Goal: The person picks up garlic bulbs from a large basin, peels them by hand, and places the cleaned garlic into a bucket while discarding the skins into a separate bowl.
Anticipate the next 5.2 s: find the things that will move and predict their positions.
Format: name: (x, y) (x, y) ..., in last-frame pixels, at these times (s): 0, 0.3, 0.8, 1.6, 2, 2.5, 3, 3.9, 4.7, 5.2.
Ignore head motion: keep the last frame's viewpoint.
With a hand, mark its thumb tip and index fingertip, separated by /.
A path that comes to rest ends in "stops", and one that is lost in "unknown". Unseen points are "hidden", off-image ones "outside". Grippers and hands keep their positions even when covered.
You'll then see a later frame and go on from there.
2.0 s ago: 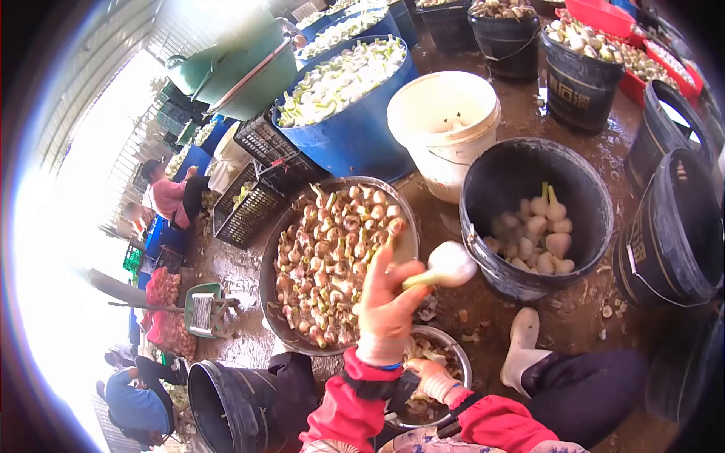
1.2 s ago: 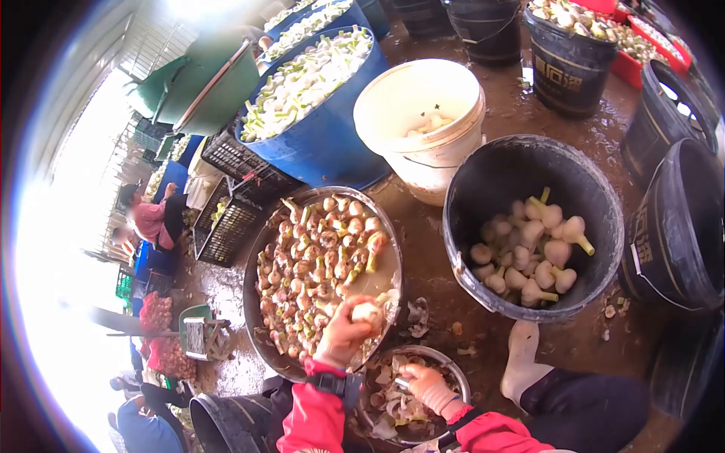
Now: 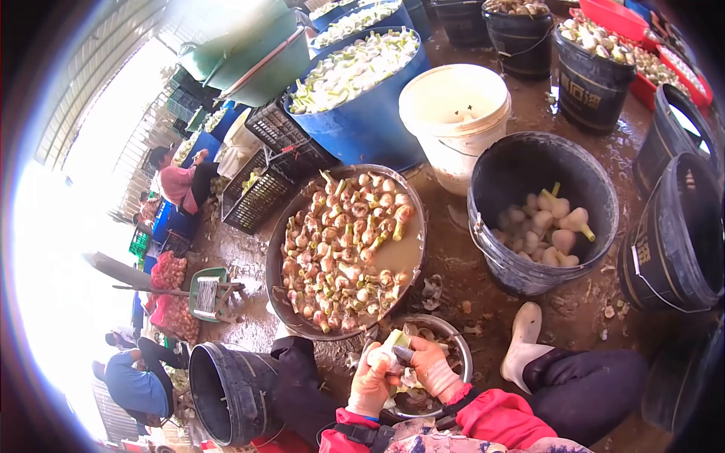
small knife: (403, 353) (407, 349) (435, 338) (428, 330) (405, 370) (408, 353) (408, 329) (412, 353) (398, 357) (426, 334)
garlic bulb: (385, 356) (384, 342) (371, 372) (361, 364) (414, 287) (475, 237) (515, 200) stops
garlic bulb: (403, 214) (403, 214) (403, 214) (403, 214) (403, 214) (403, 213) (400, 282) (396, 361) (372, 347) (350, 358)
left hand: (370, 355)/(379, 344) (363, 341)/(369, 340) (362, 358)/(372, 355) (339, 365)/(353, 355) (392, 285)/(405, 274) (411, 225)/(391, 221) (383, 288)/(380, 278) (407, 374)/(383, 346) (341, 337)/(370, 335) (325, 348)/(341, 344)
right hand: (399, 352)/(393, 340) (406, 344)/(400, 335) (427, 335)/(425, 329) (423, 322)/(417, 312) (403, 361)/(398, 357) (412, 352)/(402, 340) (412, 319)/(428, 292) (408, 354)/(402, 339) (397, 356)/(387, 345) (421, 328)/(415, 320)

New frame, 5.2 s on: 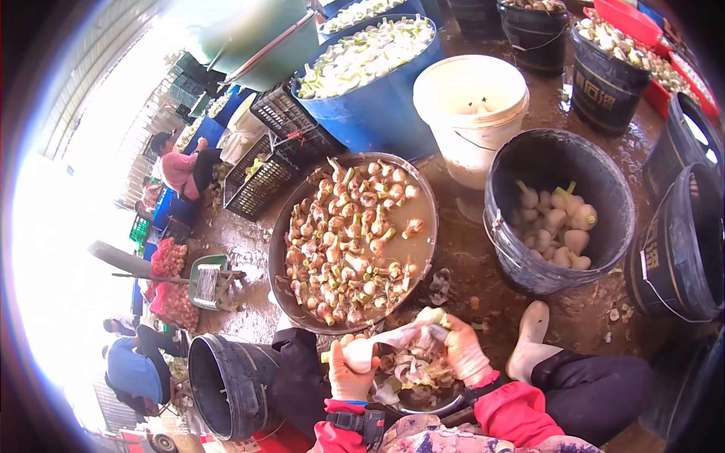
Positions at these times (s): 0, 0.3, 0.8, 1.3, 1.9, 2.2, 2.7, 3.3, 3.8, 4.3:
small knife: (438, 333) (429, 349) (404, 359) (417, 351) (413, 352) (409, 356) (403, 362) (395, 369) (402, 361) (433, 345)
garlic bulb: (358, 356) (344, 366) (380, 363) (381, 362) (384, 366) (385, 363) (392, 368) (374, 362) (381, 366) (388, 366)
left hand: (332, 345)/(349, 340) (312, 358)/(337, 349) (384, 372)/(372, 349) (374, 379)/(365, 360) (387, 382)/(378, 363) (395, 383)/(394, 372) (394, 388)/(408, 376) (381, 386)/(373, 373) (383, 384)/(374, 363) (378, 383)/(373, 364)
right hand: (433, 326)/(427, 318) (430, 353)/(425, 348) (401, 358)/(398, 340) (417, 351)/(412, 334) (411, 359)/(402, 338) (405, 359)/(399, 340) (407, 360)/(397, 343) (393, 365)/(393, 341) (400, 357)/(395, 342) (433, 341)/(431, 329)

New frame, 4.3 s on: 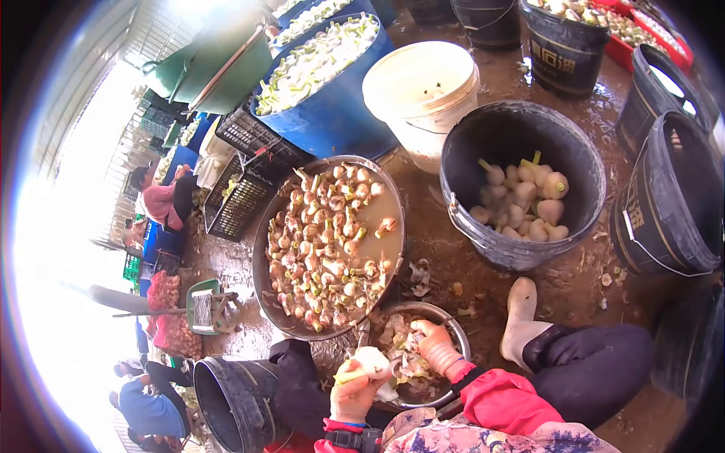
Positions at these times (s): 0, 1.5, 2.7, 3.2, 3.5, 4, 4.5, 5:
small knife: (418, 336) (408, 327) (390, 345) (388, 353) (401, 337) (388, 354) (388, 360) (378, 363)
garlic bulb: (387, 224) (385, 237) (371, 349) (370, 346) (367, 359) (375, 355) (362, 360) (362, 361)
left hand: (362, 381)/(355, 363) (386, 239)/(387, 229) (347, 350)/(357, 338) (349, 340)/(374, 340) (349, 351)/(363, 347) (391, 367)/(365, 346) (336, 352)/(365, 343) (336, 345)/(360, 347)
right hand: (416, 333)/(413, 322) (413, 324)/(406, 315) (383, 344)/(375, 337) (390, 352)/(377, 345) (397, 338)/(393, 330) (383, 351)/(374, 331) (380, 358)/(369, 338) (371, 363)/(368, 357)

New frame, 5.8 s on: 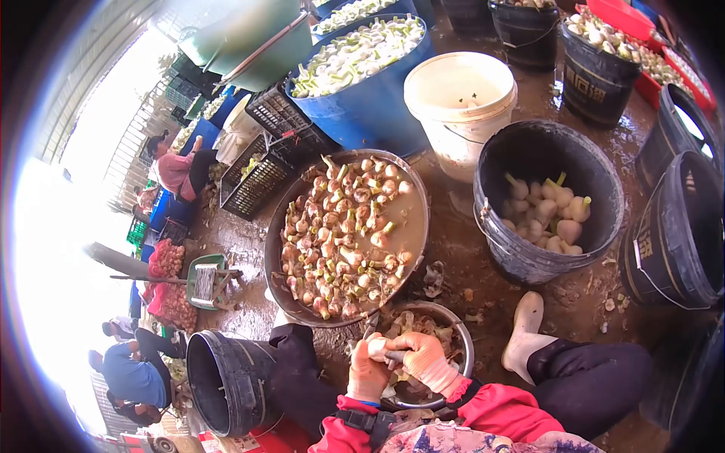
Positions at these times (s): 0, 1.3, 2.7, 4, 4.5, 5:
small knife: (395, 356) (414, 338) (416, 342) (419, 329) (414, 339) (401, 353)
garlic bulb: (378, 348) (395, 361) (390, 244) hidden hidden hidden
garlic bulb: (379, 239) (379, 239) (379, 239) (406, 332) (386, 337) (378, 334)
left hand: (361, 343)/(379, 335) (397, 368)/(387, 348) (399, 256)/(401, 245) (419, 348)/(399, 321) (365, 338)/(369, 320) (347, 316)/(375, 317)
right hand: (393, 353)/(386, 348) (414, 336)/(407, 324) (420, 332)/(417, 326) (416, 326)/(412, 307) (408, 332)/(400, 317) (395, 350)/(391, 344)

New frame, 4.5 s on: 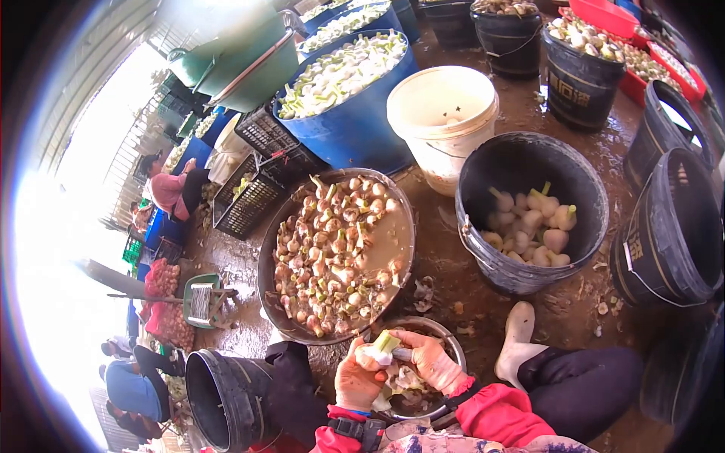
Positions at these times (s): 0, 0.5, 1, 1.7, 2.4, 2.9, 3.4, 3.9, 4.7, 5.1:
small knife: (402, 354) (391, 368) (407, 352) (381, 382) (395, 373) (408, 344) (401, 346) (408, 347) (407, 343) (404, 349)
garlic bulb: (375, 353) (367, 350) (359, 371) (353, 378) (516, 179) hidden hidden hidden hidden hidden
garlic bulb: hidden hidden hidden hidden hidden (388, 280) (392, 342) (390, 344) (391, 344) (388, 366)
left hand: (354, 355)/(358, 337) (336, 334)/(365, 334) (342, 357)/(353, 358) (330, 365)/(355, 368) (388, 228)/(399, 221) (397, 274)/(400, 267) (401, 356)/(386, 333) (375, 345)/(387, 338) (371, 341)/(390, 345) (373, 358)/(381, 347)
right hand: (396, 349)/(388, 334) (384, 365)/(381, 359) (403, 354)/(400, 348) (383, 386)/(367, 372) (404, 374)/(388, 367) (408, 341)/(404, 331) (399, 343)/(398, 323) (408, 342)/(403, 326) (404, 342)/(398, 332) (400, 349)/(395, 340)

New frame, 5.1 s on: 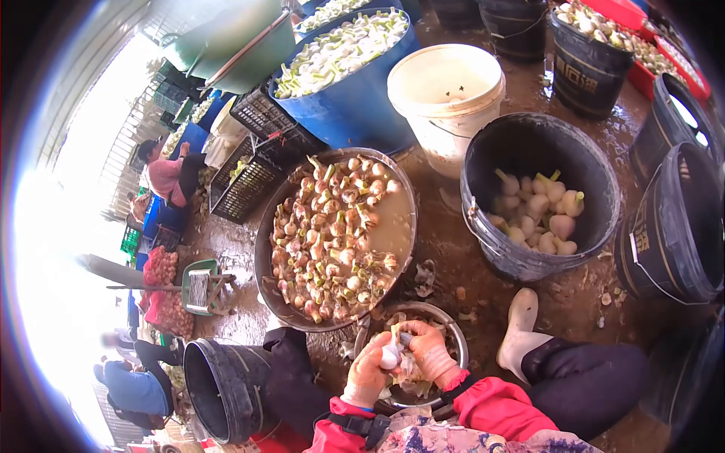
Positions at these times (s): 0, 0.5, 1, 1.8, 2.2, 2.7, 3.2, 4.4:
small knife: (406, 337) (387, 356) (430, 316) (408, 354) (408, 355) (402, 340) (389, 350) (403, 347)
garlic bulb: (389, 356) (374, 359) (360, 351) (206, 361) hidden hidden hidden hidden
garlic bulb: hidden hidden hidden hidden (353, 287) (366, 286) (381, 352) (386, 344)
left hand: (373, 348)/(382, 336) (375, 365)/(370, 352) (344, 357)/(355, 347) (212, 369)/(211, 358) (360, 302)/(357, 290) (369, 296)/(369, 273) (394, 361)/(374, 340) (362, 346)/(368, 337)
right hand: (401, 337)/(396, 328) (382, 353)/(376, 341) (422, 310)/(418, 297) (406, 354)/(403, 348) (411, 355)/(400, 349) (401, 338)/(394, 331) (383, 348)/(381, 342) (402, 344)/(393, 327)

